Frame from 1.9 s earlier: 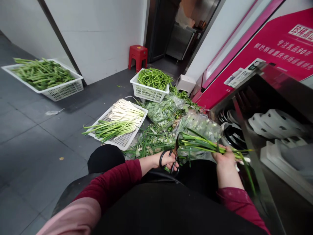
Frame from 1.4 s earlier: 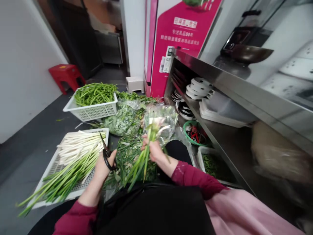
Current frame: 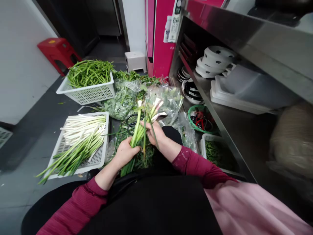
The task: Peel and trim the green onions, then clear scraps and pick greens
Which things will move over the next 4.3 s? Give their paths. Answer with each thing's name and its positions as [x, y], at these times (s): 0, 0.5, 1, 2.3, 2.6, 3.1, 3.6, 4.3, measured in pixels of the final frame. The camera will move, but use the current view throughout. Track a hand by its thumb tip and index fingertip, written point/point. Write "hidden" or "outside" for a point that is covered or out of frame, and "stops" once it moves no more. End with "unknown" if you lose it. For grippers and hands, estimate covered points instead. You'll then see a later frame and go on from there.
black-handled scissors: [132, 121] [185, 116] hidden hidden hidden hidden hidden hidden
bunch of green onions: [139, 134] [122, 137] [102, 141] [98, 159] [97, 160] [91, 163] [77, 165] [90, 163]
right hand: [141, 121]/[144, 118] [188, 116]/[188, 112] [157, 115]/[156, 113] [101, 161]/[108, 150] [100, 163]/[106, 150] [136, 114]/[136, 113] unknown

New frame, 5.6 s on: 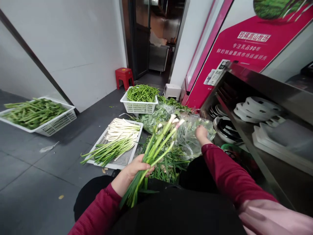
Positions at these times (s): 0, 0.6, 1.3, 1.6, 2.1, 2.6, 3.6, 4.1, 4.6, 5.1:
bunch of green onions: [151, 155] [154, 155] [154, 154] [147, 152] [150, 154] [144, 152] [150, 153] [150, 154] [146, 154] [146, 153]
small bunch of peeled green onions: hidden hidden hidden [174, 159] [172, 154] [173, 151] [174, 144] [176, 143] [176, 141] [175, 140]
left hand: [151, 165]/[153, 161] [158, 159]/[159, 156] [157, 156]/[157, 152] [155, 153]/[153, 150] [157, 156]/[155, 152] [150, 156]/[148, 154] [157, 156]/[153, 154] [157, 157]/[155, 155] [153, 154]/[150, 153] [155, 152]/[151, 151]
right hand: [190, 124]/[188, 127] [164, 145]/[162, 150] [157, 153]/[158, 150] [166, 150]/[166, 148] [166, 149]/[169, 150] unknown

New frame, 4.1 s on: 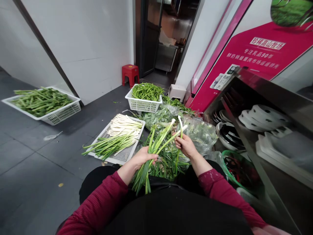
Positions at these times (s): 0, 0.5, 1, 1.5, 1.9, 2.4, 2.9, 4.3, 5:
bunch of green onions: [152, 152] [149, 152] [149, 151] [150, 153] [151, 156] [149, 154] [146, 152] [154, 159] [151, 154]
small bunch of peeled green onions: [179, 144] [179, 142] [178, 141] [166, 150] [167, 152] [188, 152] hidden [182, 142] [174, 148]
left hand: [159, 156]/[157, 154] [156, 152]/[152, 151] [158, 151]/[154, 149] [157, 151]/[158, 150] [160, 158]/[161, 150] [156, 158]/[155, 157] [150, 156]/[147, 155] [160, 159]/[159, 161] [159, 157]/[155, 156]

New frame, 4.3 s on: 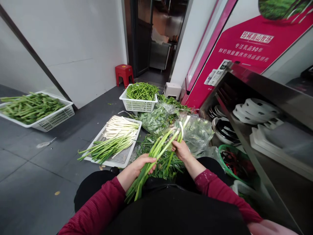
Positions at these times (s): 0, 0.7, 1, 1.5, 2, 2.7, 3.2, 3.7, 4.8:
bunch of green onions: [151, 160] [147, 155] [147, 156] [148, 158] [144, 156] [143, 156] [143, 156] [142, 153] [137, 157]
small bunch of peeled green onions: [178, 141] [170, 147] [166, 150] [168, 144] [163, 146] [183, 140] hidden hidden [185, 137]
left hand: [157, 160]/[155, 162] [155, 158]/[151, 158] [155, 155]/[153, 154] [155, 158]/[155, 155] [154, 158]/[153, 153] [150, 159]/[147, 159] [150, 157]/[148, 157] [149, 152]/[149, 151] [147, 159]/[144, 159]

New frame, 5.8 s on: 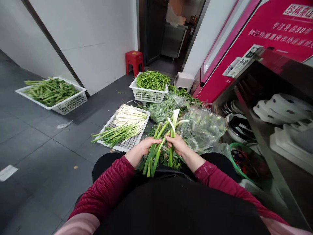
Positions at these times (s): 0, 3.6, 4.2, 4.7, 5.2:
bunch of green onions: [156, 145] [140, 141] [146, 143] [151, 144] [150, 146]
small bunch of peeled green onions: [172, 137] [212, 119] [183, 129] [173, 131] [167, 141]
left hand: [163, 142]/[162, 142] [149, 142]/[145, 142] [154, 144]/[152, 144] [160, 142]/[158, 143] [162, 144]/[163, 138]
right hand: [165, 136]/[167, 136] [207, 114]/[209, 114] [181, 117]/[182, 119] [173, 121]/[175, 123] [157, 139]/[159, 139]

